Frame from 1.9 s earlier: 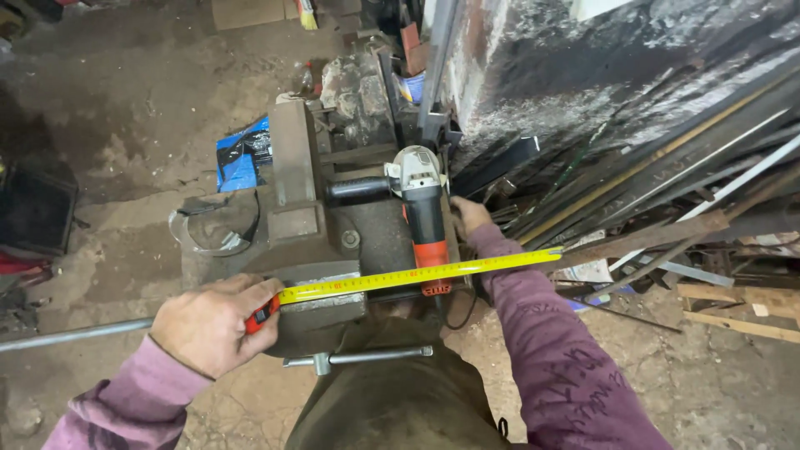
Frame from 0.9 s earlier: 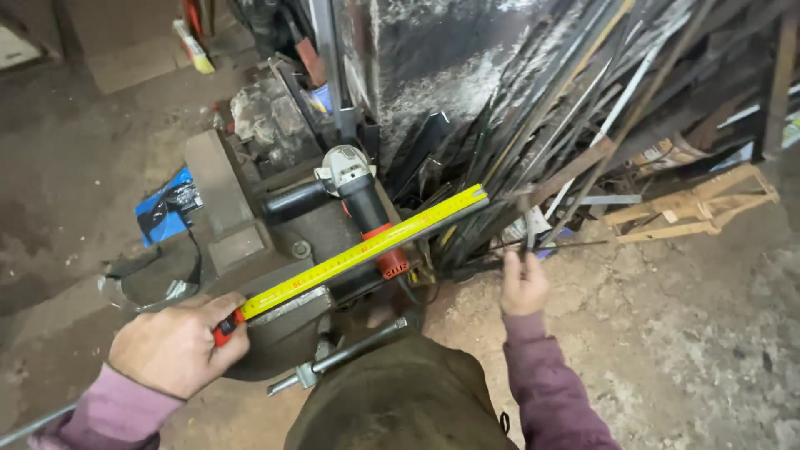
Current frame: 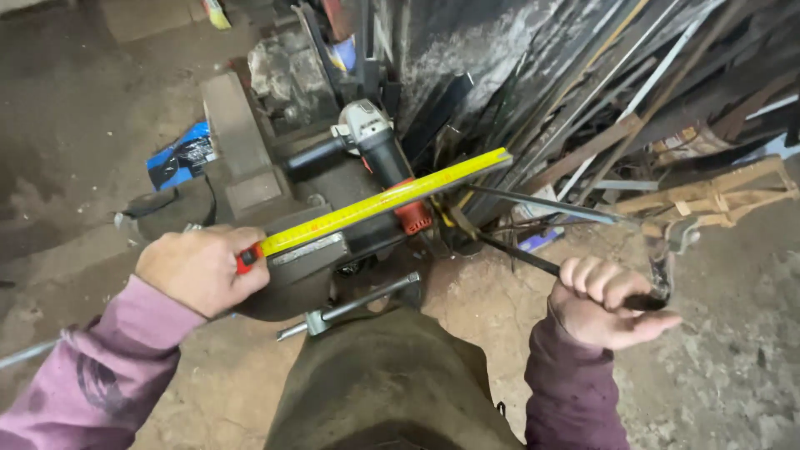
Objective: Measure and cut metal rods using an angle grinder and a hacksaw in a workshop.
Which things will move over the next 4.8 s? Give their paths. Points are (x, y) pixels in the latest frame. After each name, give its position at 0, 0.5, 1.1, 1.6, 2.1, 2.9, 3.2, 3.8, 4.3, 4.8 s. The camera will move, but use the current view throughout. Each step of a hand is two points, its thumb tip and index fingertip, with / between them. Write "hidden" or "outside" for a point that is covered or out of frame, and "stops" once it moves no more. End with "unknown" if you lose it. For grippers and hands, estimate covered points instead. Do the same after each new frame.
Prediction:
hacksaw with yellow handle: (550, 244) (592, 293) (488, 283) (431, 279) (482, 290) (552, 235) (436, 221) (416, 205) stops
left hand: (265, 277)/(258, 257) (264, 272)/(262, 246) (268, 262)/(262, 238) (267, 263)/(260, 242) (267, 263)/(265, 235) (265, 260)/(254, 243) (262, 262)/(252, 248) (263, 266)/(255, 242) stops
right hand: (682, 322)/(610, 310) (745, 312)/(671, 328) (482, 296)/(482, 280) (429, 294)/(430, 272) (551, 283)/(517, 296) (541, 300)/(502, 307) (452, 303)/(435, 319) (437, 294)/(424, 312) stops

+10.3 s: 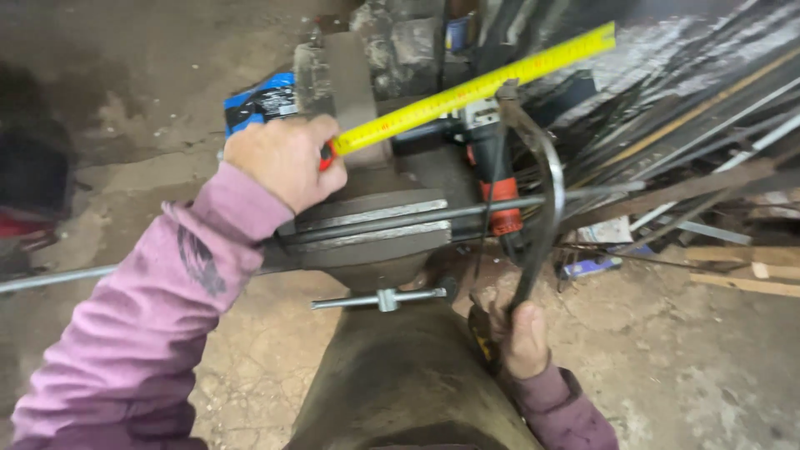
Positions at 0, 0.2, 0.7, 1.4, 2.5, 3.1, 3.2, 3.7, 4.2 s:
red tape measure with yellow blade: (326, 155) (267, 132) (295, 212) (278, 215) stops
hacksaw with yellow handle: (520, 222) (520, 220) (528, 228) (519, 219) (519, 256) (552, 248) (550, 254) (543, 272) (679, 327)
left hand: (338, 162)/(329, 142) (283, 135)/(278, 104) (295, 232)/(302, 195) (490, 405)/(478, 361) (561, 439)/(544, 444) (585, 394)/(569, 405) (587, 419)/(572, 430) (580, 419)/(573, 418) outside/(579, 415)
right hand: (526, 308)/(500, 326) (526, 304)/(501, 326) (528, 313)/(502, 333) (536, 280)/(517, 313) (497, 212)/(505, 208) (494, 202)/(505, 207) (496, 200)/(501, 201) (496, 187)/(492, 187) (709, 297)/(684, 306)

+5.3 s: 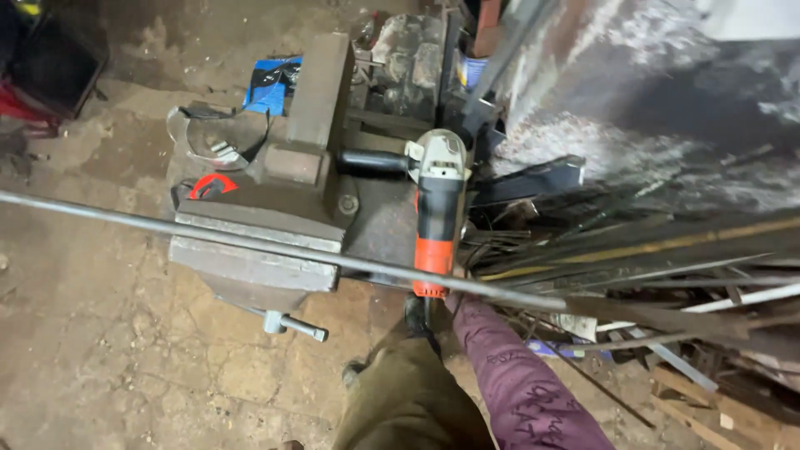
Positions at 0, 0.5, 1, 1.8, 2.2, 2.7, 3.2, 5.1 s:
hacksaw with yellow handle: (456, 269) (466, 207) (465, 197) hidden hidden hidden hidden hidden
clear safety glasses: (215, 136) (215, 136) (215, 136) (215, 136) (189, 137) (20, 223) (252, 407) hidden
right hand: (430, 284)/(437, 283) (425, 236)/(424, 236) (420, 213)/(413, 211) (438, 314)/(438, 304) (418, 363)/(424, 358) (368, 355)/(376, 353) (266, 446)/(277, 399) unknown

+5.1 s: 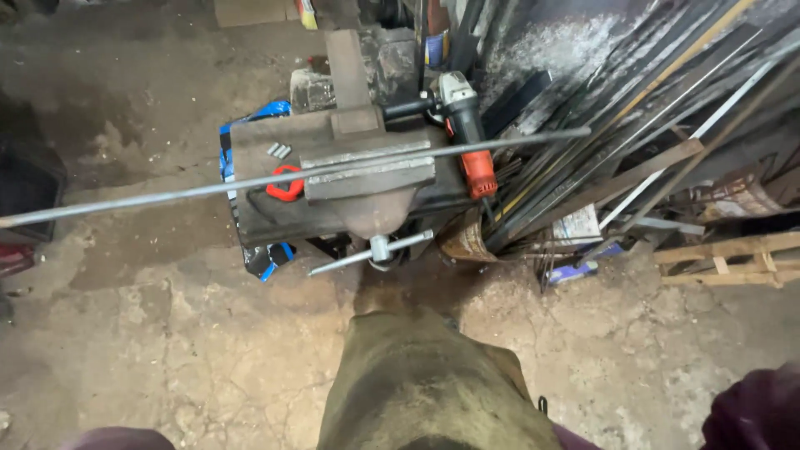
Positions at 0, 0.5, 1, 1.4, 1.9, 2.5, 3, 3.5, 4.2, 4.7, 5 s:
orange and black angle grinder: (466, 131) (466, 131) (466, 127) (540, 209) (543, 293) (522, 234) (510, 203) (500, 197) (500, 194) (498, 208) (499, 205)

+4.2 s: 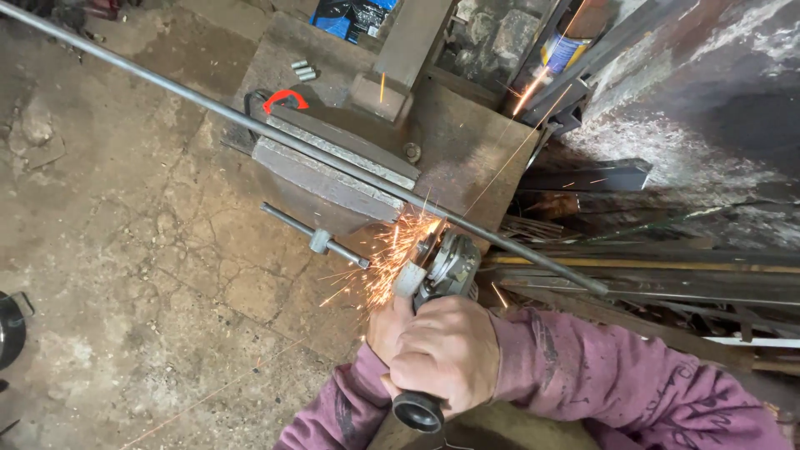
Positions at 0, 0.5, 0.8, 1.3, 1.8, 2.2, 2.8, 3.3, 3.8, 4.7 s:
orange and black angle grinder: (435, 290) (442, 293) (444, 293) (447, 292) (449, 292) stops
left hand: (430, 312)/(415, 274) (456, 318)/(415, 270) (459, 321)/(418, 266) (461, 318)/(422, 280) (467, 321)/(426, 279) (469, 321)/(431, 273) (469, 319)/(429, 278) (470, 319)/(435, 279) (468, 320)/(434, 283) (470, 316)/(432, 268)
right hand: (389, 380)/(424, 374) (524, 270)/(545, 252) (521, 261)/(549, 264) stops

